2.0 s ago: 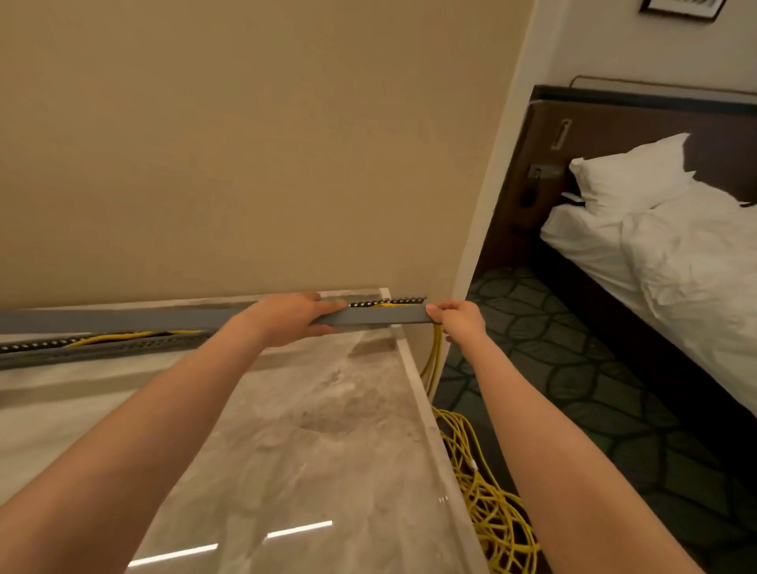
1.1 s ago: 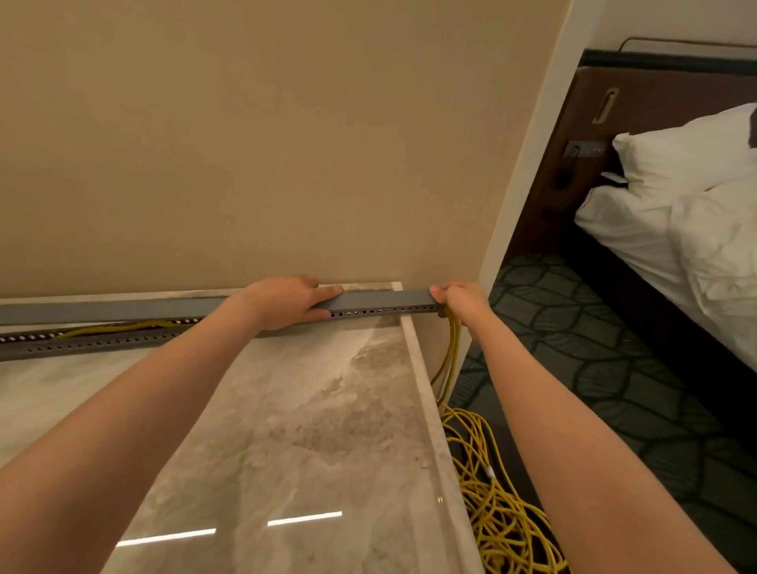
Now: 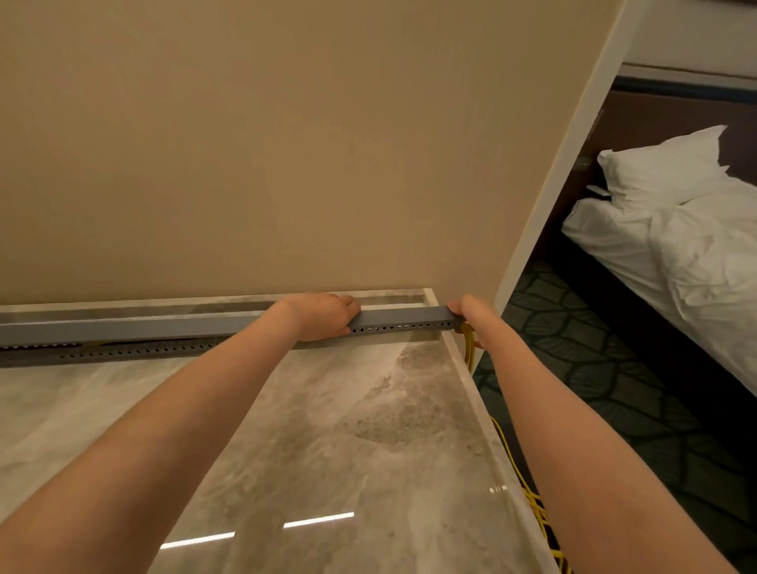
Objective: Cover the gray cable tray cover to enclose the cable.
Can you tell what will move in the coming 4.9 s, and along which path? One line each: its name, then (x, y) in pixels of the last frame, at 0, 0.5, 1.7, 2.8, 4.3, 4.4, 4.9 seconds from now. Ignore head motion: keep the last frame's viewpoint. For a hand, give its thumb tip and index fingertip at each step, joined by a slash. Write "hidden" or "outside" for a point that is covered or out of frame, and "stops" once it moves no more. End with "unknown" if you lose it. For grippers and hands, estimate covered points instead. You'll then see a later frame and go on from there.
gray slotted cable tray: (201, 347) (207, 348) (208, 355) (207, 356) (202, 355) (196, 356) (187, 359)
left hand: (352, 322)/(348, 307) (347, 326)/(344, 310) (348, 343)/(350, 327) (347, 335)/(351, 326) (332, 342)/(333, 325) (328, 344)/(330, 326) (319, 348)/(322, 324)
right hand: (456, 307)/(456, 319) (452, 307)/(447, 313) (453, 312)/(445, 325) (423, 299)/(432, 326) (396, 339)/(392, 317) (392, 340)/(387, 320) (394, 349)/(397, 303)

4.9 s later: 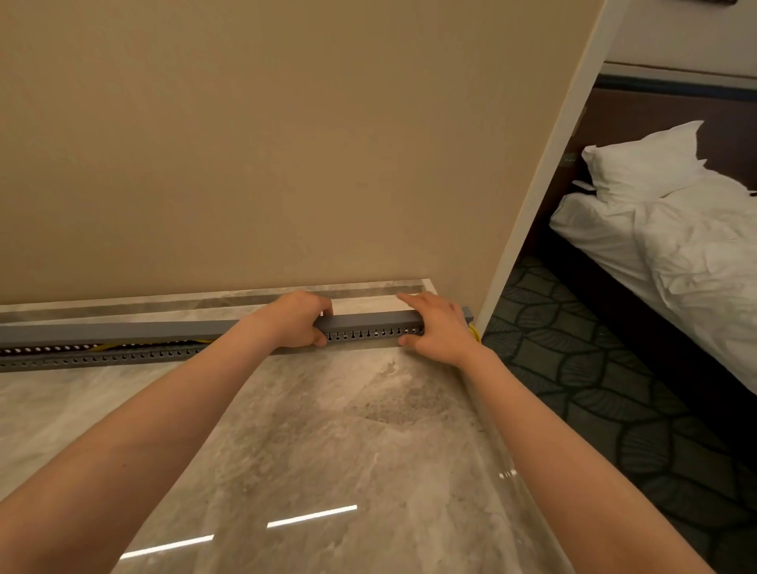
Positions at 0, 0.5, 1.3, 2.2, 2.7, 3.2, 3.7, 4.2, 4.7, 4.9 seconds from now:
gray cable tray cover: (213, 328) (220, 328) (223, 328) (223, 329) (247, 324) (269, 328) (270, 330) (266, 323) stops
gray slotted cable tray: (195, 352) (196, 349) (216, 347) (218, 348) (249, 343) (269, 345) (270, 346) (267, 344) stops
left hand: (325, 337)/(326, 314) (326, 338)/(328, 312) (322, 322)/(325, 309) (317, 326)/(327, 318) (408, 299)/(397, 318) (409, 308)/(412, 322) (417, 303)/(411, 317) (445, 308)/(427, 321) (438, 318)/(430, 314) (438, 318)/(428, 313)
right hand: (397, 335)/(398, 292) (446, 330)/(457, 309) (448, 326)/(455, 311) (456, 301)/(451, 319) (458, 300)/(454, 318) (457, 305)/(451, 323) (458, 305)/(451, 320) (451, 296)/(449, 319) (455, 327)/(451, 313) (458, 324)/(449, 315)

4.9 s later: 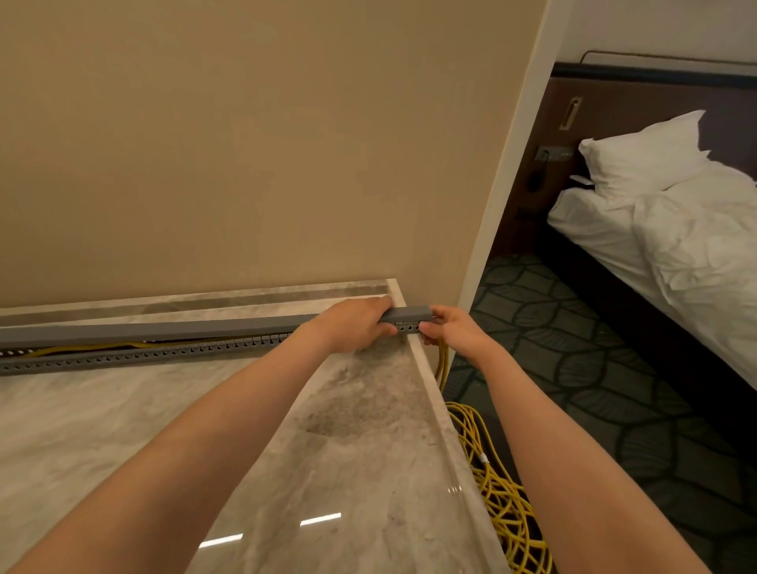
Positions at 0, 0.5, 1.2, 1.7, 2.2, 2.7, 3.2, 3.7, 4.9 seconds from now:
gray cable tray cover: (207, 328) (208, 332) (215, 323) (200, 309) (205, 304) (202, 309) (189, 313) (144, 322) (141, 329)
gray slotted cable tray: (207, 349) (208, 351) (215, 344) (201, 329) (205, 323) (202, 328) (189, 334) (146, 343) (144, 351)
left hand: (395, 320)/(388, 316) (382, 340)/(372, 323) (391, 323)/(386, 301) (374, 318)/(357, 312) (355, 307)/(357, 292) (354, 308)/(356, 303) (339, 320)/(343, 299) (286, 327)/(282, 310) (285, 313)/(298, 317)
right hand: (420, 326)/(413, 317) (420, 331)/(410, 321) (396, 334)/(401, 290) (396, 316)/(394, 290) (385, 312)/(381, 290) (384, 313)/(384, 308) (385, 318)/(377, 308) (351, 316)/(355, 297) (288, 327)/(302, 328)

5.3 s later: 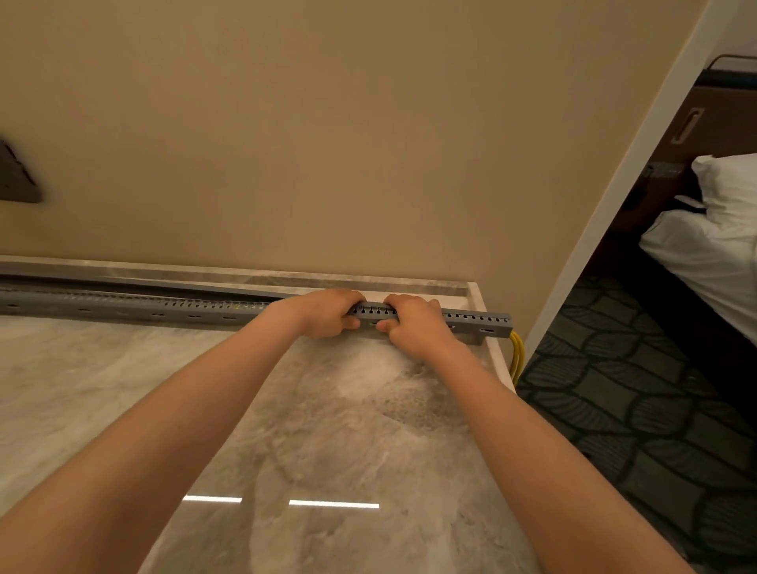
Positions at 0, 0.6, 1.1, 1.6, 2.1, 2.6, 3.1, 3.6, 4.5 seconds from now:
gray cable tray cover: (242, 296) (246, 301) (255, 297) (244, 303) (223, 310) (194, 310) (189, 308) (156, 310) (164, 305)
gray slotted cable tray: (242, 314) (246, 317) (255, 312) (245, 318) (211, 325) (185, 327) (189, 324) (156, 326) (163, 319)
left hand: (358, 318)/(362, 307) (354, 312)/(356, 305) (355, 322)/(362, 296) (346, 318)/(359, 305) (319, 326)/(322, 301) (285, 327)/(290, 306) (179, 316)/(197, 295) (171, 317)/(196, 300) (149, 309)/(168, 292)
right hand: (380, 318)/(383, 312) (383, 321)/(386, 310) (394, 321)/(388, 304) (378, 327)/(384, 307) (382, 321)/(387, 312) (307, 323)/(314, 313) (325, 319)/(324, 317) (224, 324)/(239, 311) (167, 313)/(186, 303)

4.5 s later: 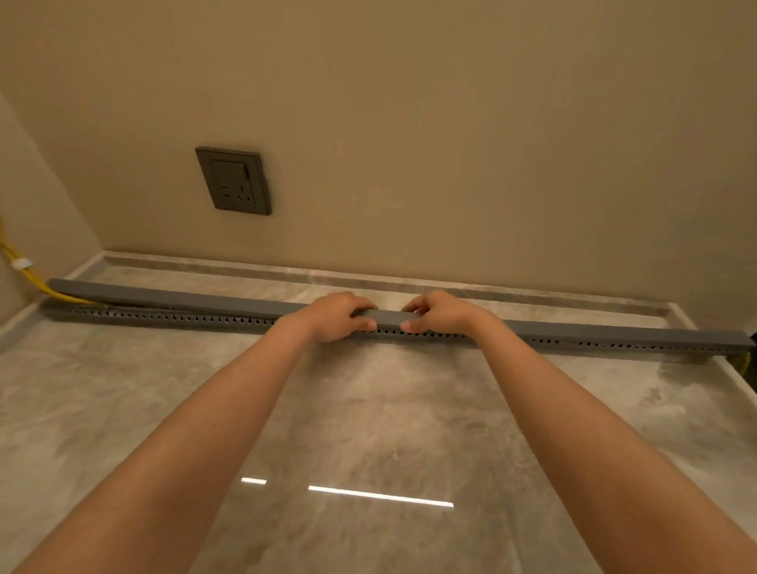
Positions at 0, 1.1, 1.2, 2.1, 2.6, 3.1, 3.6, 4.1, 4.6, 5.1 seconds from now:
gray cable tray cover: (384, 317) (361, 310) (363, 310) (349, 312) (305, 305) (328, 306) (303, 299) (246, 293) (235, 280) (250, 301)
gray slotted cable tray: (384, 330) (353, 322) (355, 323) (339, 325) (278, 318) (303, 320) (252, 314) (167, 306) (159, 310) (159, 310)
left hand: (376, 321)/(379, 303) (355, 320)/(361, 299) (355, 322)/(361, 301) (317, 319)/(337, 294) (281, 311)/(298, 284) (214, 303)/(221, 282) (159, 292)/(170, 251) (89, 273)/(99, 265) (63, 265)/(92, 260) (95, 305)/(105, 276)
right hand: (398, 327)/(398, 315) (387, 325)/(390, 308) (387, 325)/(391, 308) (361, 319)/(368, 310) (299, 312)/(311, 295) (249, 304)/(260, 281) (193, 304)/(208, 275) (127, 284)/(145, 278) (116, 264)/(134, 261) (147, 290)/(162, 283)

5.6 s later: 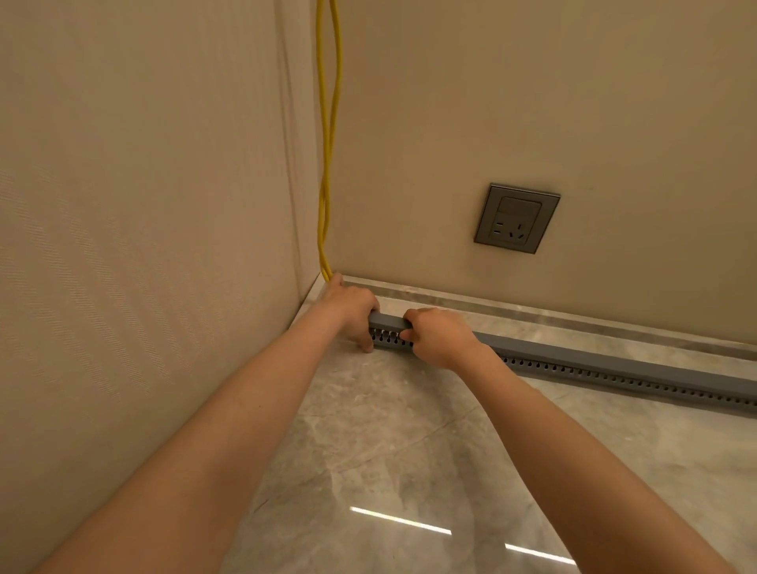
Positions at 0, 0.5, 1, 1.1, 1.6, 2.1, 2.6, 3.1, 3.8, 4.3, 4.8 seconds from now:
gray cable tray cover: (550, 354) (541, 352) (545, 362) (544, 364) (544, 367) (545, 370) (550, 373) (542, 373) (535, 370) (541, 366) (552, 363)
gray slotted cable tray: (550, 369) (539, 365) (542, 372) (541, 374) (542, 353) (544, 356) (551, 359) (542, 354) (533, 349) (540, 348) (551, 346)
left hand: (377, 347)/(368, 325) (376, 340)/(374, 316) (376, 340)/(377, 321) (377, 342)/(377, 324) (373, 346)/(375, 324) (389, 345)/(392, 316) (388, 347)/(389, 327) (388, 347)/(387, 326) (387, 346)/(389, 326) (408, 306)/(394, 326) (402, 306)/(396, 325)
right hand: (404, 326)/(408, 322) (400, 327)/(404, 324) (395, 348)/(401, 332) (394, 349)/(400, 334) (394, 347)/(399, 330) (397, 333)/(400, 335) (401, 342)/(404, 335) (400, 304)/(413, 328) (402, 312)/(408, 325) (412, 298)/(417, 317) (413, 357)/(427, 344)

